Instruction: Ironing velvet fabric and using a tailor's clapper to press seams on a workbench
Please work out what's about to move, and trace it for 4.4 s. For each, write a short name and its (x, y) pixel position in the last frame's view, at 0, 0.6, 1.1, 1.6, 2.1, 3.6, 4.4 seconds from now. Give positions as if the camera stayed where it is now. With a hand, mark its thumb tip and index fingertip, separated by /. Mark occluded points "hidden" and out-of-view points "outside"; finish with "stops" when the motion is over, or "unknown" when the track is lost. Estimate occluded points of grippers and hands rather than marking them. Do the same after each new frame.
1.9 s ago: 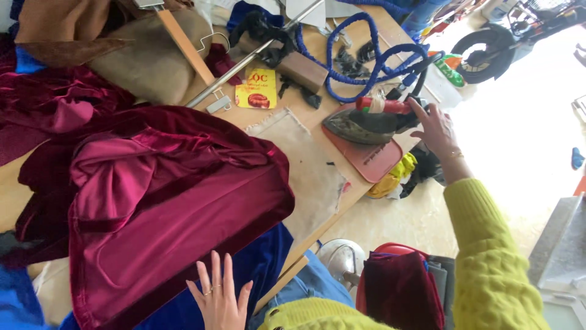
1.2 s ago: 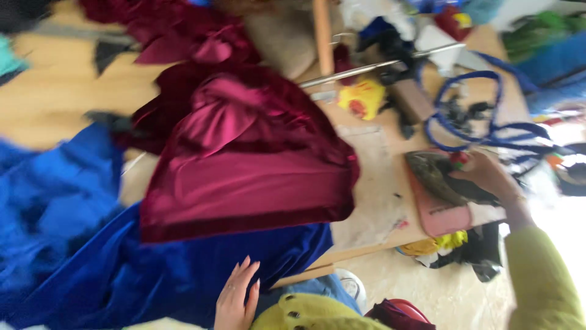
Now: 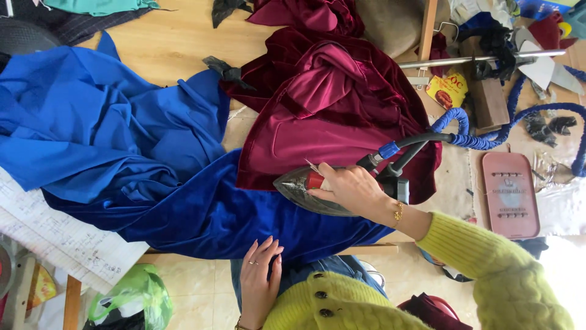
steam iron with red handle: (334, 191) (338, 193) (342, 192) (369, 195) (337, 189) (380, 195) (347, 189)
left hand: (278, 258)/(278, 244) (282, 254)/(288, 245) (285, 254)/(292, 246) (285, 252)/(292, 244) (284, 251)/(291, 243) (293, 245)/(301, 239) (297, 246)/(304, 240)
right hand: (312, 193)/(322, 166) (312, 200)/(329, 171) (318, 194)/(334, 173) (344, 195)/(362, 174) (311, 192)/(328, 169) (355, 198)/(377, 184) (318, 193)/(335, 172)

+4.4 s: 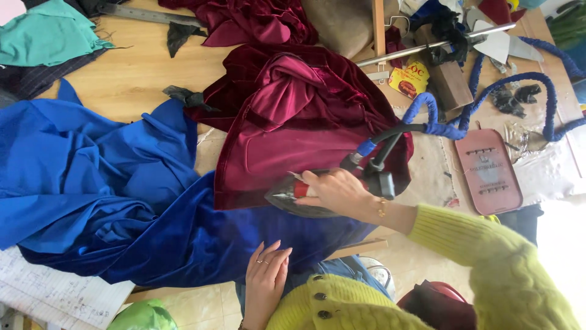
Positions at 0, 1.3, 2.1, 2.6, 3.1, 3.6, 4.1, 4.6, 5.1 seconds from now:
steam iron with red handle: (325, 194) (516, 179) (522, 173) stops
wooden tailor's clapper: (447, 77) (447, 77) (447, 77) (451, 61) (426, 142) (286, 194) (286, 195) (413, 114) (426, 101)
left hand: (284, 259)/(290, 251) (336, 214)/(323, 183) (327, 209)/(313, 178) (315, 235)/(293, 208) (291, 229)/(261, 208) (281, 242)/(245, 225) (294, 234)/(262, 216) (319, 234)/(297, 210) (322, 222)/(304, 197)
right hand: (298, 202)/(311, 180) (516, 158)/(502, 168) (449, 110)/(461, 93) (444, 78)/(465, 70) (437, 177)/(441, 147) (316, 209)/(303, 189) (315, 208)/(308, 191) (408, 145)/(425, 128) (420, 131)/(440, 119)

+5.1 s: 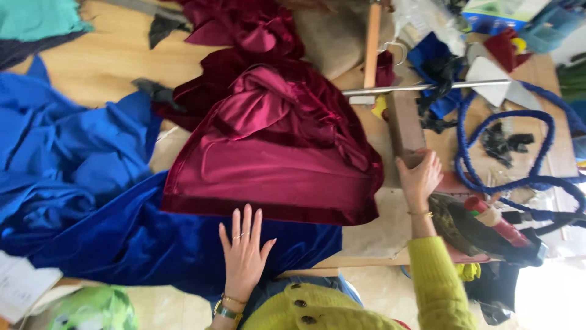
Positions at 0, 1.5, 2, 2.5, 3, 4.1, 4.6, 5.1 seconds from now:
wooden tailor's clapper: (407, 133) (393, 140) stops
burgundy velvet garment: (273, 142) (226, 125) (231, 117) (229, 101) outside (216, 107) (211, 99) outside
left hand: (275, 241)/(259, 212) (159, 108)/(192, 111) (155, 93)/(177, 93) (141, 42)/(168, 42) outside (219, 170)/(200, 120) (153, 100)/(151, 82) outside
right hand: (398, 163)/(419, 154) (247, 83)/(240, 71) (319, 126)/(323, 111) (309, 103)/(307, 83) outside (300, 142)/(309, 118) (302, 111)/(296, 76) outside/(406, 19)

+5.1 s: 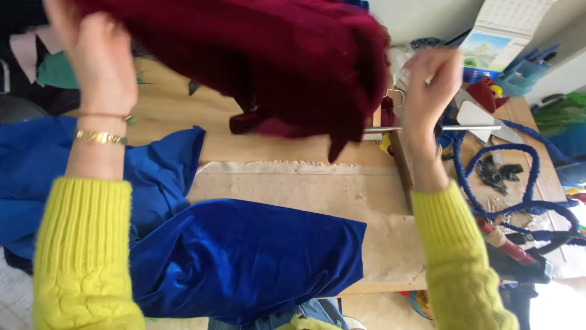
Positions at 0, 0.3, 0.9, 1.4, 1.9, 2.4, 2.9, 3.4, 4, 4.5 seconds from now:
burgundy velvet garment: (256, 60) (233, 128) (200, 130) (208, 147) (199, 152) (196, 144) (251, 85) (248, 155) (247, 154) (254, 157)
long metal rod: (398, 129) (398, 129) (398, 129) (398, 129) (404, 117) (399, 126) (399, 126) (399, 126) (404, 117) (400, 115)
left hand: (114, 16)/outside (127, 128)/(122, 117) (242, 132)/(249, 112) (184, 140)/(184, 135) (151, 162)/(145, 155) (173, 130)/(174, 121) (174, 56)/(178, 38) (216, 182)/(202, 178) (294, 129)/(290, 123) (283, 111)/(279, 105)
right hand: (416, 60)/(412, 75) (328, 165)/(330, 162) (259, 196)/(256, 184) (298, 172)/(289, 158) (371, 118)/(367, 111) (248, 242)/(235, 190) (365, 134)/(361, 105) (323, 157)/(323, 146) (326, 128)/(326, 120) (331, 115)/(331, 107)

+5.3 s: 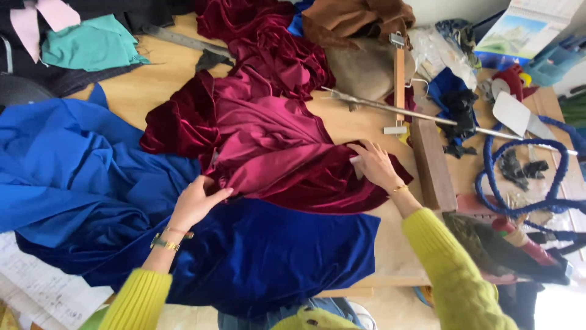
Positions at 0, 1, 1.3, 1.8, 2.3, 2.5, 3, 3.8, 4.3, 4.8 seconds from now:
burgundy velvet garment: (270, 147) (273, 144) (272, 142) (272, 142) (272, 142) (272, 142) (272, 142) (281, 140) (272, 155) (273, 152)
blue velvet garment: (151, 215) (151, 215) (151, 215) (183, 242) (190, 230) (191, 225) (180, 223) stops
left hand: (230, 187)/(215, 184) (205, 162)/(186, 152) (202, 208)/(190, 201) (162, 239)/(160, 224) (197, 204)/(202, 189) (197, 195)/(198, 187) (201, 175)/(186, 174) (182, 132)/(182, 138) (196, 167)/(192, 166) (190, 163)/(190, 165)
right hand: (356, 163)/(349, 146) (376, 222)/(379, 203) (373, 240)/(388, 235) (427, 279)/(435, 276) (388, 228)/(392, 226) (377, 220)/(381, 221) (373, 194)/(383, 194) (406, 175)/(407, 171) (376, 216)/(377, 211) (372, 211)/(375, 214)

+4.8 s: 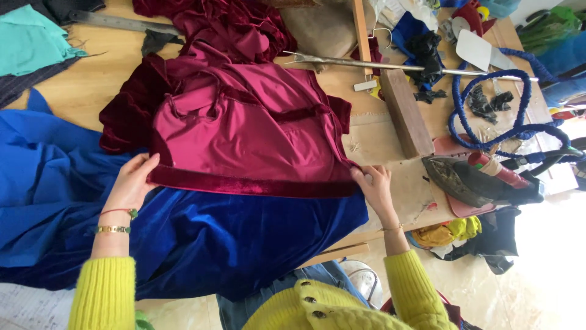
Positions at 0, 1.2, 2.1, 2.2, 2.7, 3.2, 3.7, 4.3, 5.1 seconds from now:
left hand: (160, 156)/(161, 158) (168, 172)/(160, 170) (298, 217)/(300, 188) (301, 215)/(301, 187) (341, 184)/(344, 175) (350, 193)/(350, 188) (331, 195)/(333, 194) (307, 202)/(298, 198) (353, 200)/(357, 189)
right hand: (355, 169)/(358, 172) (367, 173)/(371, 175) (384, 167)/(387, 172) (385, 166)/(389, 170) (362, 185)/(360, 183) (371, 191)/(368, 188) (346, 199)/(341, 194) (316, 209)/(312, 204) (376, 208)/(367, 202)

